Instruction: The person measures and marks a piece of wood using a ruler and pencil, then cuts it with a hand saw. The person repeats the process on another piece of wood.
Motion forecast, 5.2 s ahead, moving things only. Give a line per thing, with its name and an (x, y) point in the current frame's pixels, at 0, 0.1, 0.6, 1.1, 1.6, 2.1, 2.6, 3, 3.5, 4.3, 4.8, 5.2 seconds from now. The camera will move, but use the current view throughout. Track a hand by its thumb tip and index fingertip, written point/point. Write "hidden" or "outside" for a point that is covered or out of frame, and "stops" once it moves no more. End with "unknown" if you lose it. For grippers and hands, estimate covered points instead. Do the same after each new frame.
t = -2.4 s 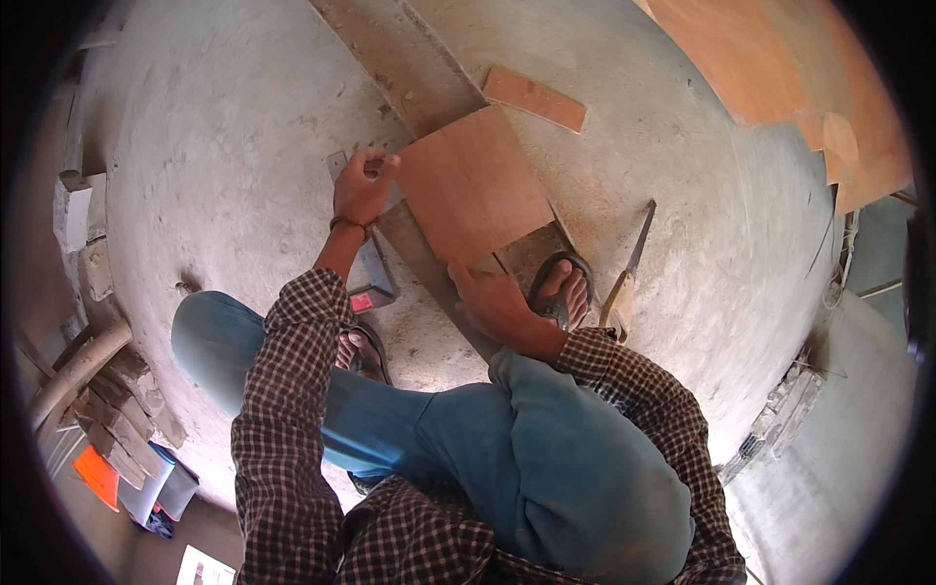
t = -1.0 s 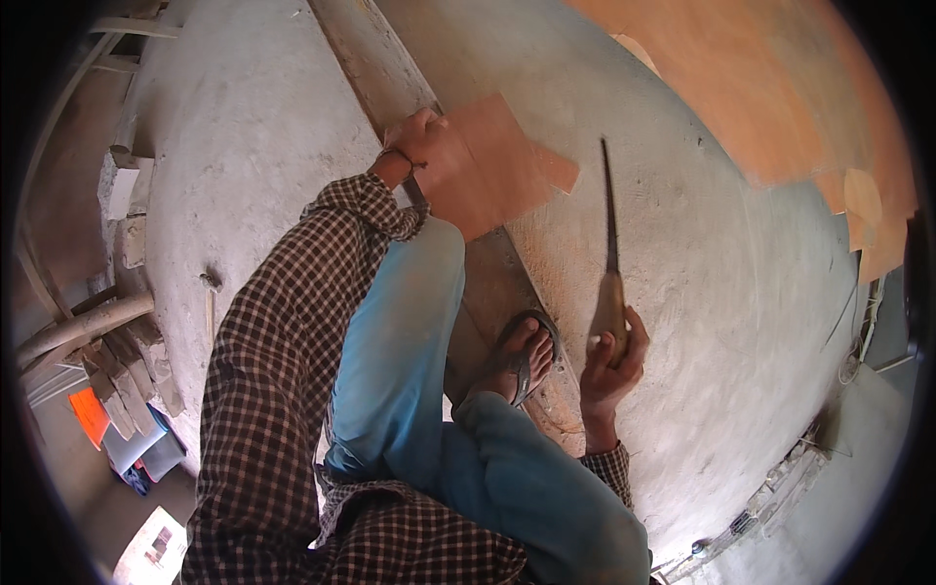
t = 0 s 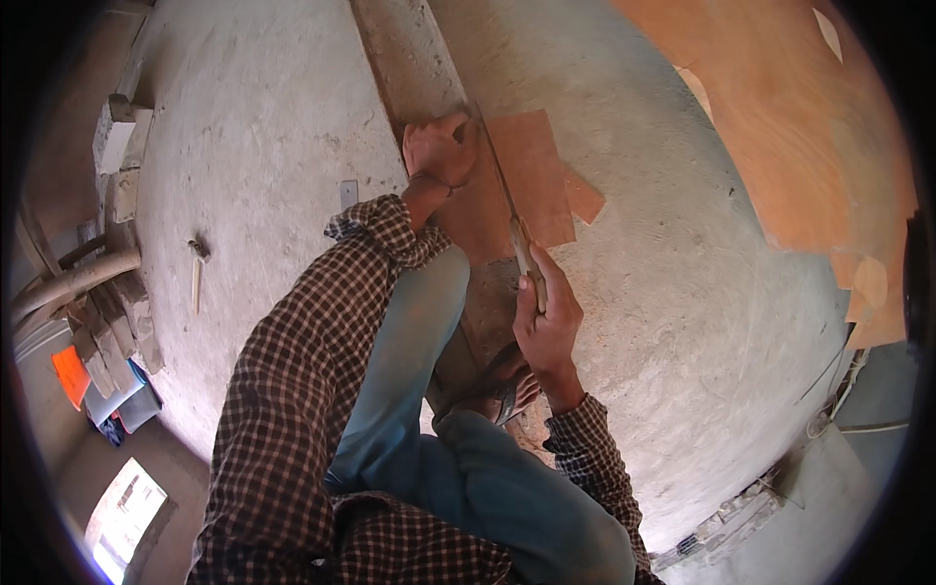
narrow hand saw with wooden handle: (515, 216) (514, 212) (508, 194) (509, 192) (506, 195) (506, 198) (504, 169) (506, 173) (497, 148) stops
right hand: (527, 276)/(537, 245) (526, 274)/(535, 242) (520, 253)/(528, 222) (520, 253)/(530, 218) (521, 255)/(528, 225) (519, 251)/(522, 224) (516, 222)/(519, 190) (516, 224)/(520, 191) (512, 206)/(512, 172) (512, 199)/(514, 169) stops

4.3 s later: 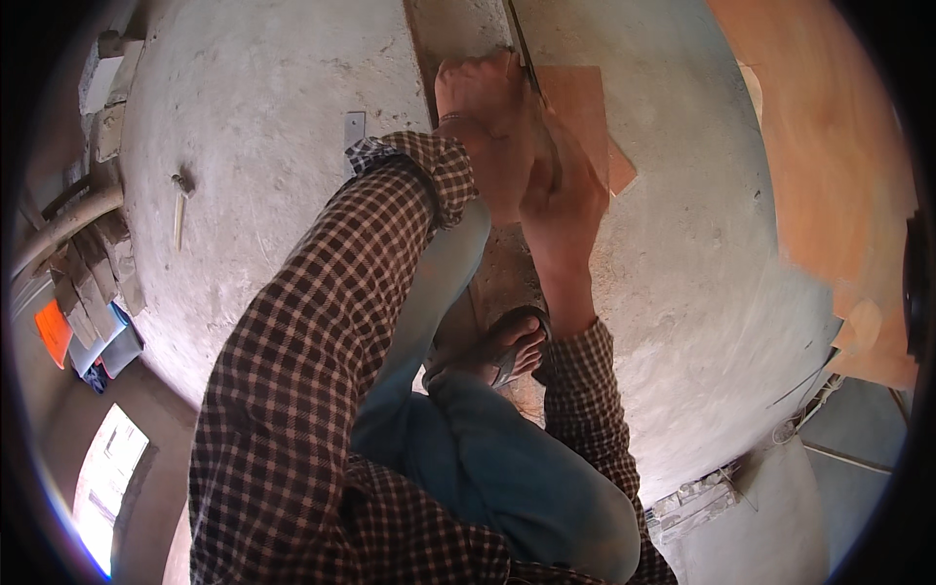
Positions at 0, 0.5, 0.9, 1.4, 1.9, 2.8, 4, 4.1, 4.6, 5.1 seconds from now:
narrow hand saw with wooden handle: (537, 97) (539, 95) (541, 103) (538, 138) (551, 176) (550, 188) (551, 206) (551, 198) (545, 152) (558, 212)
left hand: (516, 64)/(502, 71) (514, 66)/(501, 73) (518, 71)/(503, 80) (517, 67)/(501, 72) (511, 67)/(497, 77) (511, 72)/(499, 76) (513, 64)/(497, 74) (515, 65)/(500, 75) (510, 92)/(493, 79) (512, 97)/(497, 73)
right hand: (547, 163)/(553, 130) (552, 162)/(554, 130) (550, 162)/(553, 129) (553, 203)/(558, 165) (553, 230)/(562, 188) (555, 251)/(562, 210) (558, 267)/(562, 227) (555, 253)/(558, 212) (540, 208)/(547, 165) (561, 271)/(568, 229)

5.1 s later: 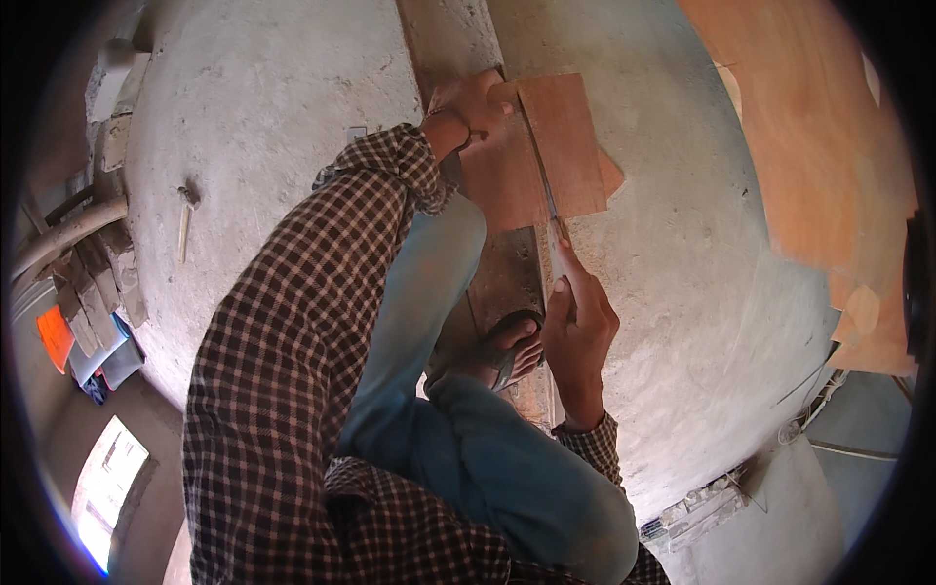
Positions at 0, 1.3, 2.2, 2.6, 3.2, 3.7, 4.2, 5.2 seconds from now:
narrow hand saw with wooden handle: (553, 212) (546, 170) (543, 173) (542, 173) (554, 240) (559, 246) (553, 232) (547, 237)
left hand: (508, 109)/(494, 86) (513, 111)/(499, 86) (506, 108)/(494, 81) (504, 108)/(491, 87) (501, 107)/(488, 79) (503, 108)/(491, 83) (502, 110)/(489, 87) (577, 94)/(535, 84)
right hand: (557, 269)/(562, 228) (552, 234)/(557, 191) (545, 246)/(550, 200) (542, 234)/(547, 191) (552, 308)/(560, 262) (557, 306)/(559, 263) (547, 299)/(558, 251) (534, 307)/(551, 256)

